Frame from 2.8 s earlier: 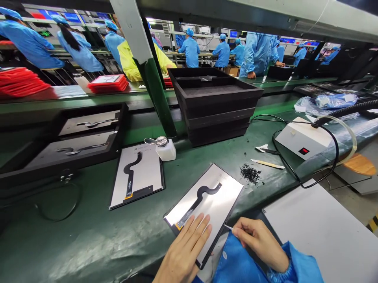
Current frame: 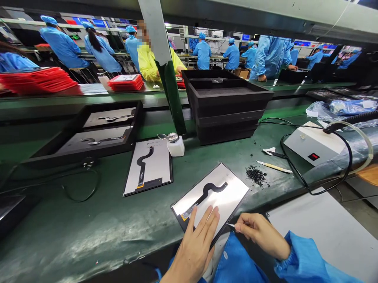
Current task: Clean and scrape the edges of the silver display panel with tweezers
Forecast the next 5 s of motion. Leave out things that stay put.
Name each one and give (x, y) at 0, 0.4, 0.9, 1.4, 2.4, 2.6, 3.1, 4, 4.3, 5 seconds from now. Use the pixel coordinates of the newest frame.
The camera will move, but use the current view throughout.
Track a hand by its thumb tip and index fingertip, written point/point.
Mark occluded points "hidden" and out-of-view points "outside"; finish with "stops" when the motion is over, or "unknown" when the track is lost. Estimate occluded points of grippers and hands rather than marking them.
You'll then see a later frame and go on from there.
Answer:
right hand: (232, 224)/(241, 235) (232, 219)/(238, 235) (234, 228)/(242, 239) (233, 229)/(240, 238) (231, 228)/(239, 238) (232, 227)/(240, 241) (232, 227)/(236, 238) (234, 228)/(232, 240) stops

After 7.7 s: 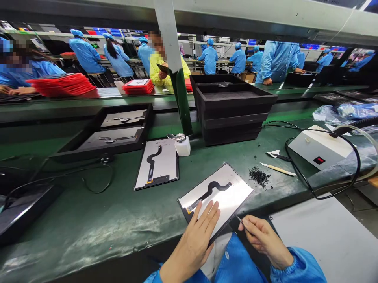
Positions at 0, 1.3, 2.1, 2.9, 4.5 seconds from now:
metal tweezers: (243, 223) (242, 224) (247, 218) (256, 217) (271, 208)
right hand: (242, 218)/(240, 231) (243, 219)/(239, 232) (248, 214)/(245, 227) (255, 209)/(251, 221) (269, 200)/(264, 210)

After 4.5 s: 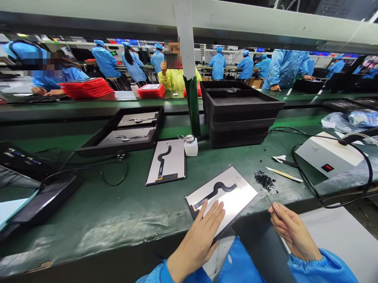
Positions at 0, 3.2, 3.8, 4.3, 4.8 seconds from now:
metal tweezers: (275, 211) (227, 234) (230, 239) (228, 236) (232, 237)
left hand: (209, 234)/(226, 210) (218, 221)/(222, 222) (221, 227)/(226, 231) (222, 249)/(220, 221) (212, 243)/(218, 223)
right hand: (274, 203)/(268, 213) (227, 238)/(227, 241) (230, 237)/(223, 238) (232, 237)/(224, 244) (236, 235)/(226, 243)

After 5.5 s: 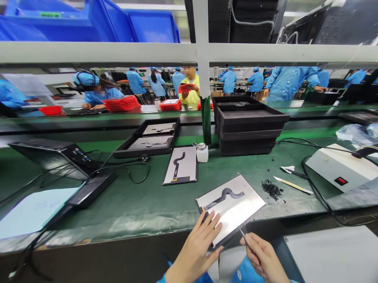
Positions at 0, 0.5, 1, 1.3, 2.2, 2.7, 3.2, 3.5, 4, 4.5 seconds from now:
metal tweezers: (245, 239) (251, 237) (256, 234) (258, 233) (268, 223) (277, 221) (286, 219) (292, 218) (299, 213) (307, 210)
right hand: (247, 233)/(239, 245) (251, 229)/(245, 243) (256, 228)/(250, 240) (259, 225)/(254, 238) (269, 219)/(265, 230) (276, 215)/(271, 226) (285, 211)/(280, 221) (289, 208)/(284, 217) (295, 204)/(291, 212) (303, 200)/(299, 207)

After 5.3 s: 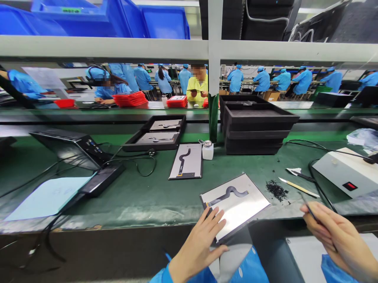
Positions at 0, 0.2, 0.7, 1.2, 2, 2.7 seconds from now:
metal tweezers: (311, 211) (275, 205) (230, 246) (227, 247) (231, 251) (230, 253)
left hand: (226, 246)/(229, 221) (228, 237)/(229, 234) (220, 229)/(223, 237) (216, 236)/(218, 244) (221, 241)/(224, 248) (219, 245)/(225, 225)
right hand: (309, 204)/(304, 214) (278, 201)/(273, 206) (229, 245)/(229, 258) (229, 244)/(227, 256) (231, 250)/(229, 258) (232, 247)/(226, 259)

